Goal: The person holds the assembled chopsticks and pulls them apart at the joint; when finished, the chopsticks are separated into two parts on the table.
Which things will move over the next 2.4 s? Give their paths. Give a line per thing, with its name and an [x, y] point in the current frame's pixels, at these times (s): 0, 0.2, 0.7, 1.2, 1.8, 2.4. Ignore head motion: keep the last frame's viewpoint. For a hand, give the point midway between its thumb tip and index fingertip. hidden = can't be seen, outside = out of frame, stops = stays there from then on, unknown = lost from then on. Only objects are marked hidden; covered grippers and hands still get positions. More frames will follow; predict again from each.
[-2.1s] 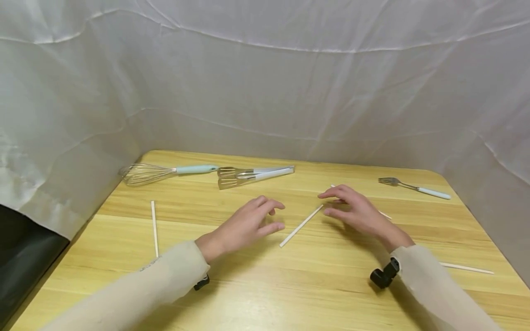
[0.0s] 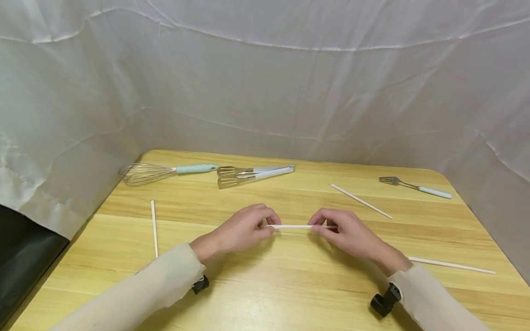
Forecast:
left hand: [278, 228] [280, 227] [290, 232] stops

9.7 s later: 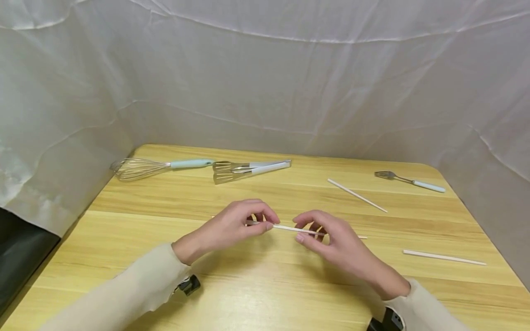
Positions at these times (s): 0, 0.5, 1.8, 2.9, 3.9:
white chopstick handle half: [268, 225] [276, 229] [285, 234] hidden [216, 215]
white chopstick tip half: [305, 231] [311, 233] [318, 236] hidden [365, 238]
left hand: [276, 224] [287, 230] [292, 237] unknown
right hand: [297, 231] [297, 235] [308, 239] unknown

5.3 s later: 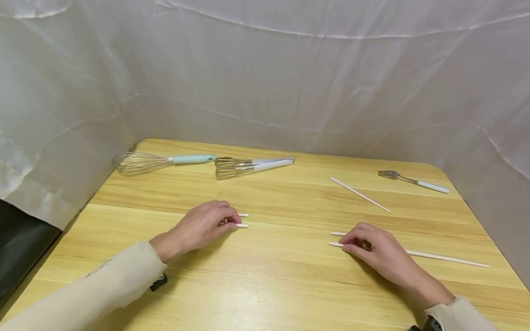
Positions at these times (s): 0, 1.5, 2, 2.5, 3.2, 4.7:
white chopstick handle half: [346, 186] [346, 186] [345, 187] [341, 186] [305, 202] [281, 223]
white chopstick tip half: [376, 203] [376, 203] [372, 202] [370, 202] [341, 212] [318, 229]
left hand: [239, 227] [231, 225] [232, 225] [233, 225] [243, 212] [286, 228]
right hand: [343, 246] [376, 197] [374, 201] [371, 201] [344, 213] [306, 228]

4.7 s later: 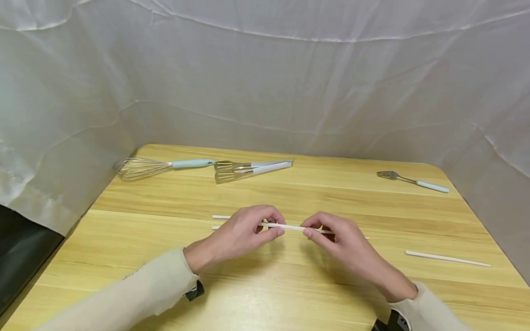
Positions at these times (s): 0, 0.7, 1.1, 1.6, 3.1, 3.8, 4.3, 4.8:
white chopstick handle half: [279, 225] [277, 228] [278, 229] [257, 216] [230, 236] stops
white chopstick tip half: [315, 230] [311, 231] [312, 231] [325, 220] [349, 264] [348, 260] stops
left hand: [285, 230] [283, 232] [283, 232] [259, 221] [233, 239] stops
right hand: [305, 229] [302, 233] [306, 235] [330, 226] [351, 265] [348, 261] [385, 245] [441, 244]

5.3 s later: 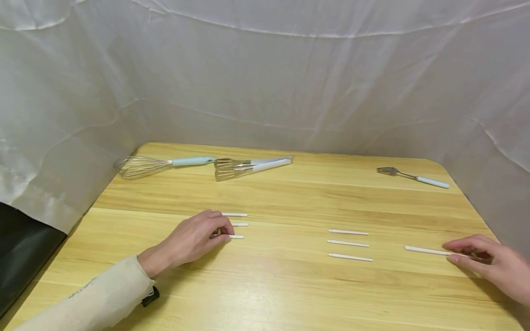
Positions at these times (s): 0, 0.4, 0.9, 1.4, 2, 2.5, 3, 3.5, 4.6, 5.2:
white chopstick handle half: [426, 251] [426, 248] [406, 244] [362, 234] [317, 229] [291, 227] [279, 223] [279, 223] [258, 207] [227, 197]
white chopstick tip half: [467, 257] [466, 256] [448, 250] [403, 238] [356, 231] [327, 230] [315, 228] [314, 227] [332, 210] [360, 210]
left hand: [231, 239] [231, 239] [232, 239] [241, 227] [270, 223] [284, 228] [286, 227] [285, 226] [263, 212] [234, 198]
right hand: [448, 252] [449, 253] [429, 247] [386, 238] [343, 231] [319, 230] [306, 228] [303, 228] [328, 213] [354, 209]

